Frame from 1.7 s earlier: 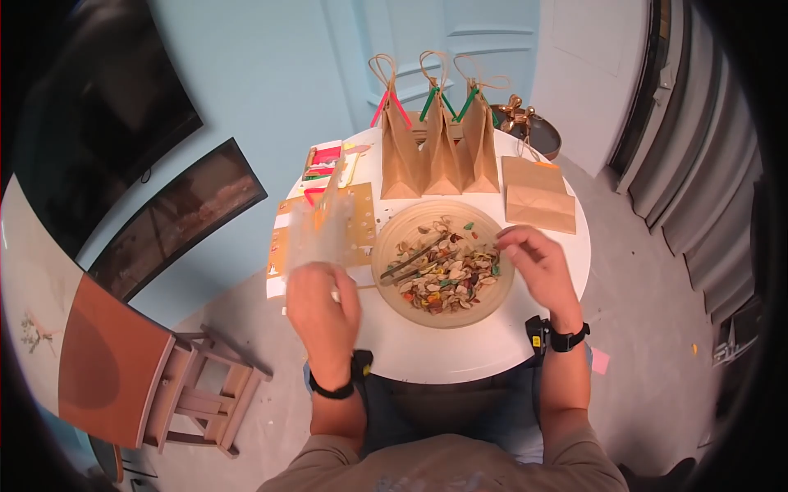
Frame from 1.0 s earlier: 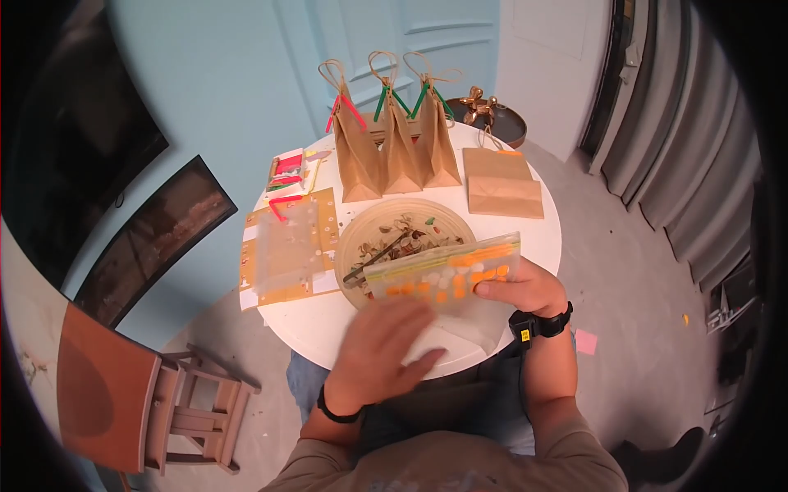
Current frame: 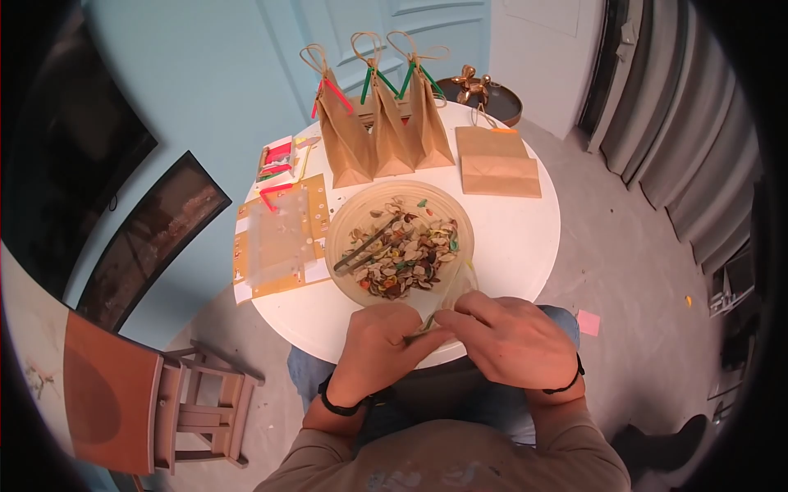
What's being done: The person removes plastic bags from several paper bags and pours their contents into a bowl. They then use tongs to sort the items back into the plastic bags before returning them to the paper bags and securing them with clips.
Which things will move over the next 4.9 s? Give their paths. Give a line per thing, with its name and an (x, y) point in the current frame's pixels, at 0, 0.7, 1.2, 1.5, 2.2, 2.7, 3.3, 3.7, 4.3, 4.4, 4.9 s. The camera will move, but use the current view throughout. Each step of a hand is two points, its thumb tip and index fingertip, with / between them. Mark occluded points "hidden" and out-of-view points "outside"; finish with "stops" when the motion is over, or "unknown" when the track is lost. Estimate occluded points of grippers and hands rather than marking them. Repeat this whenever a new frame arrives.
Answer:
clear zip bag with orange print: (453, 295) (519, 293) (502, 262) (510, 256) (516, 253) (515, 251) (515, 254) stops
metal tongs: (366, 246) (366, 246) (385, 231) (388, 229) (384, 216) (433, 221) (432, 257) (406, 268) (369, 268) (367, 265) (348, 265)
left hand: (445, 332)/(406, 341) (423, 307)/(409, 315) (382, 253)/(367, 239) (385, 249)/(372, 236) (375, 223)/(368, 216) (428, 231)/(418, 226) (418, 267)/(408, 254) (396, 284)/(391, 269) (368, 290)/(366, 269) (364, 279)/(362, 257) (351, 276)/(341, 267)
right hand: (469, 342)/(461, 332) (538, 284)/(569, 291) (505, 234)/(515, 239) (517, 226)/(526, 233) (524, 222)/(531, 230) (524, 217)/(534, 227) (522, 221)/(531, 230) stops

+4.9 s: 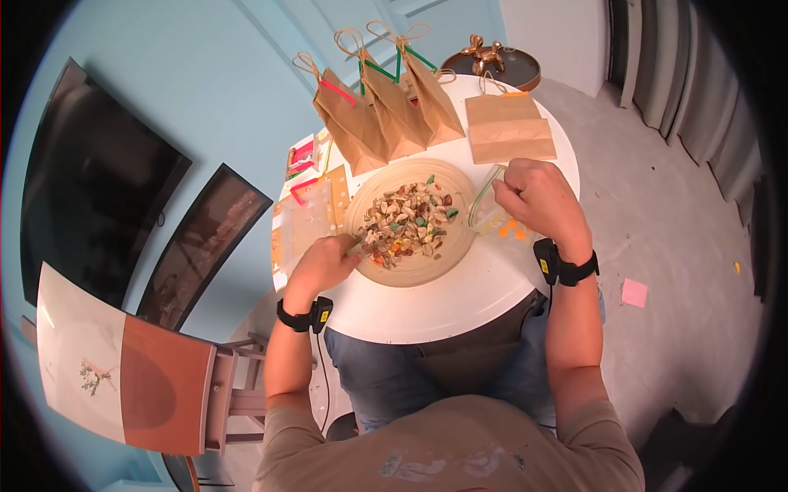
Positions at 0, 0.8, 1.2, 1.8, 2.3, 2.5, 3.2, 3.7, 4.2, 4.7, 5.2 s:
clear zip bag with orange print: (500, 221) (493, 228) (486, 236) stops
metal tongs: (358, 246) (362, 243) (373, 231) (399, 215) (372, 226) (380, 230) (382, 225) (437, 218) (375, 199) (384, 219) (387, 219)
left hand: (360, 255)/(352, 248) (361, 250)/(352, 250) (363, 243)/(356, 242) (385, 234)/(376, 219) (376, 239)/(365, 235) (376, 239)/(367, 236) (372, 237)/(366, 236) (429, 235)/(421, 227) (371, 208)/(364, 210) (383, 235)/(376, 226) (381, 231)/(376, 227)
right hand: (503, 184)/(517, 192) (492, 192)/(505, 201) (475, 201)/(490, 207) (474, 199)/(487, 205) (474, 199)/(489, 205) (471, 201)/(488, 206) (472, 201)/(488, 207) (471, 199)/(486, 204) (481, 197)/(495, 205) (475, 199)/(490, 206) (473, 200)/(489, 207)

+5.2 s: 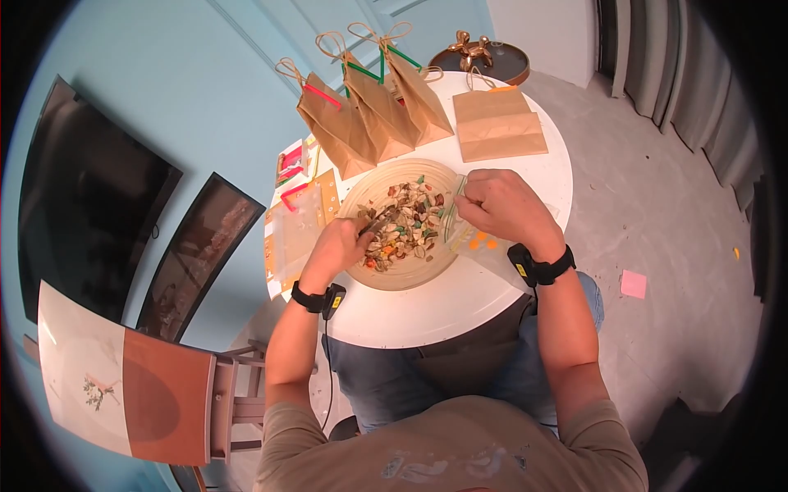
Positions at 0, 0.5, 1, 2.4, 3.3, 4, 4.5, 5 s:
metal tongs: (376, 223) (376, 214) (414, 214) (397, 223) (420, 230) (418, 207) (349, 227) (368, 238)
left hand: (370, 235)/(365, 231) (367, 229)/(361, 225) (402, 233)/(396, 218) (397, 233)/(386, 232) (409, 242)/(401, 234) (417, 219)/(404, 215) (341, 243)/(332, 242) (367, 255)/(356, 251)
right hand: (460, 201)/(477, 207) (460, 200)/(476, 209) (465, 199)/(480, 205) (464, 201)/(478, 207) (459, 201)/(475, 208) (474, 192)/(488, 200) (475, 192)/(489, 199) (469, 195)/(484, 203)

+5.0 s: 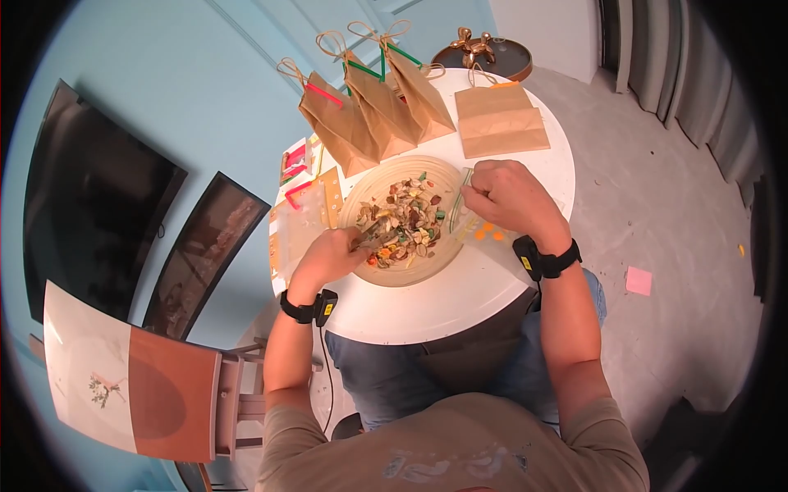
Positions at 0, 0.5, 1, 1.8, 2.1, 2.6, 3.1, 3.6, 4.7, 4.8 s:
metal tongs: (371, 235) (375, 232) (406, 222) (370, 223) (365, 227) (422, 201) (376, 202) (373, 218) (424, 214) (411, 208)
left hand: (369, 251)/(358, 248) (368, 246)/(360, 244) (391, 243)/(384, 229) (366, 235)/(357, 232) (362, 234)/(356, 233) (410, 220)/(403, 213) (372, 216)/(364, 209) (372, 232)/(364, 227) (419, 233)/(412, 227) (407, 228)/(398, 225)

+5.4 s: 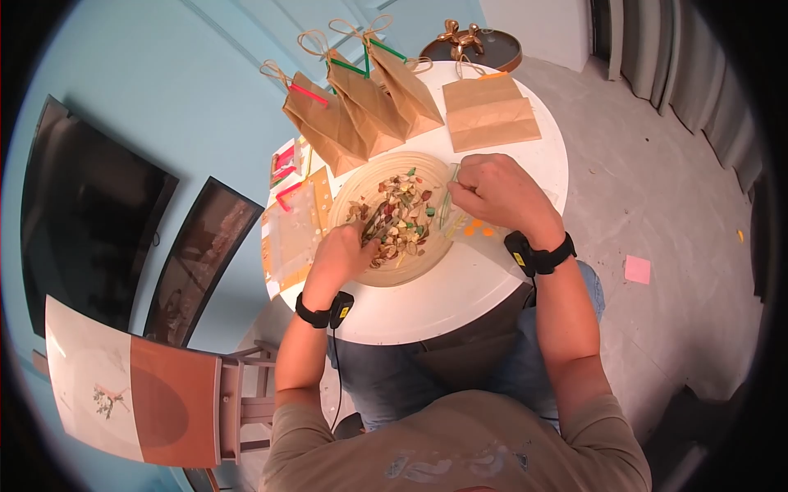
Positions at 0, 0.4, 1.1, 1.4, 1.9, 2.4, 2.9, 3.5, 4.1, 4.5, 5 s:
metal tongs: (374, 224) (380, 229) (389, 217) (398, 210) (366, 251) (361, 243) (366, 229) (391, 205) (357, 243) (370, 242) (367, 238)
left hand: (375, 242)/(362, 238) (377, 245)/(366, 246) (382, 236)/(375, 234) (393, 235)/(383, 223) (370, 264)/(358, 245) (361, 251)/(350, 249) (357, 244)/(352, 246) (390, 229)/(379, 221) (354, 255)/(345, 260) (368, 256)/(356, 257) (362, 253)/(355, 253)

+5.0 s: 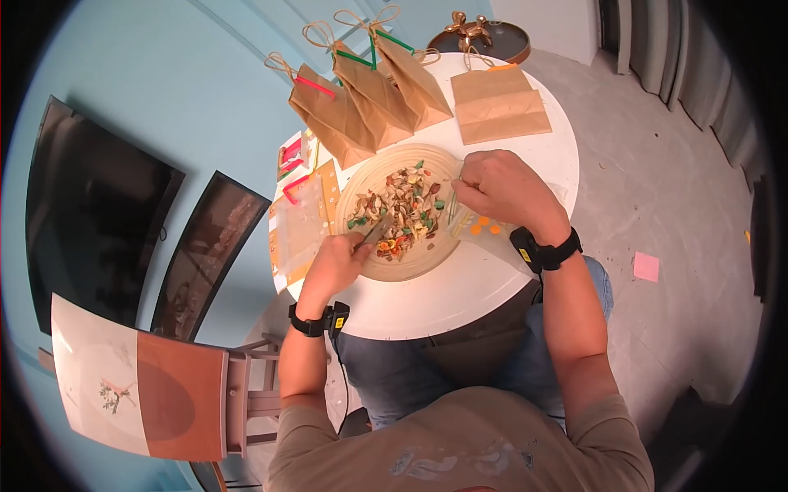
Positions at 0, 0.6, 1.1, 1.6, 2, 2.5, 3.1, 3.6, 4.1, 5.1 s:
metal tongs: (376, 231) (388, 200) (383, 218) (385, 222) (382, 223) (402, 204) (378, 185) (386, 207) (392, 206) (409, 204)
left hand: (370, 247)/(363, 247) (380, 221)/(366, 220) (378, 231)/(368, 230) (381, 233)/(371, 234) (377, 235)/(370, 240) (396, 225)/(389, 226) (373, 195)/(369, 206) (387, 222)/(376, 220) (387, 218)/(379, 217) (404, 220)/(398, 218)

